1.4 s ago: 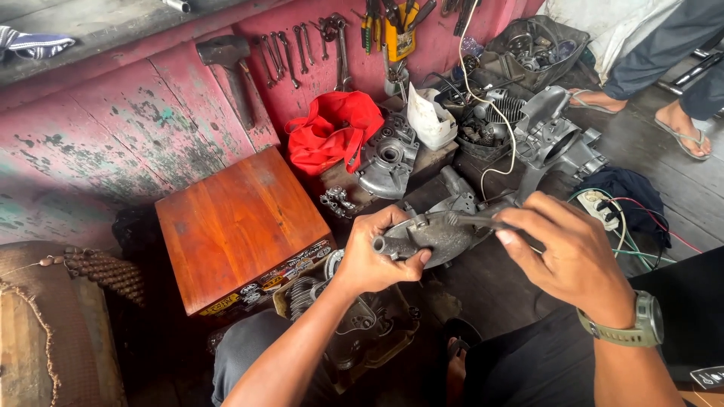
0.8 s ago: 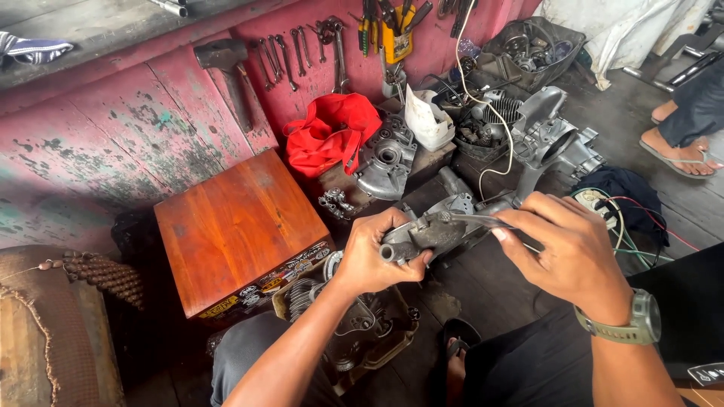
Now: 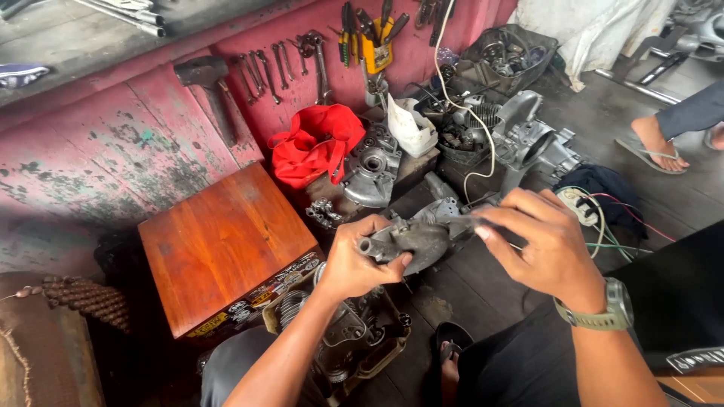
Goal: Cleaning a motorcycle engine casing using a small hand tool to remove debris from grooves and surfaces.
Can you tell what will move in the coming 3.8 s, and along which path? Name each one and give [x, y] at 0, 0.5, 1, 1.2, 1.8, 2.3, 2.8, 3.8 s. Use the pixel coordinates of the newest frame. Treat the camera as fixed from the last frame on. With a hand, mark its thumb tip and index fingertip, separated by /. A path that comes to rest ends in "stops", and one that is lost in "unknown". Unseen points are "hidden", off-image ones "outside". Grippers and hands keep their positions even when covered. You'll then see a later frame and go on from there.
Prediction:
gray metal engine casing cover: [409, 243] [407, 228] [423, 234] [426, 235] [426, 245] [429, 245] [425, 241] [421, 246]
small brush with blue handle: [473, 220] [453, 217] [458, 207] [458, 205] [461, 215] [472, 208] [493, 205] [477, 210]
left hand: [406, 258]/[387, 247] [416, 242]/[400, 230] [421, 251]/[413, 213] [423, 253]/[417, 216] stops
right hand: [477, 229]/[475, 219] [470, 222]/[450, 206] [468, 212]/[456, 198] [467, 215]/[453, 201] [474, 210]/[465, 204] [461, 221]/[451, 225] [466, 218]/[463, 229] [459, 224]/[453, 235]

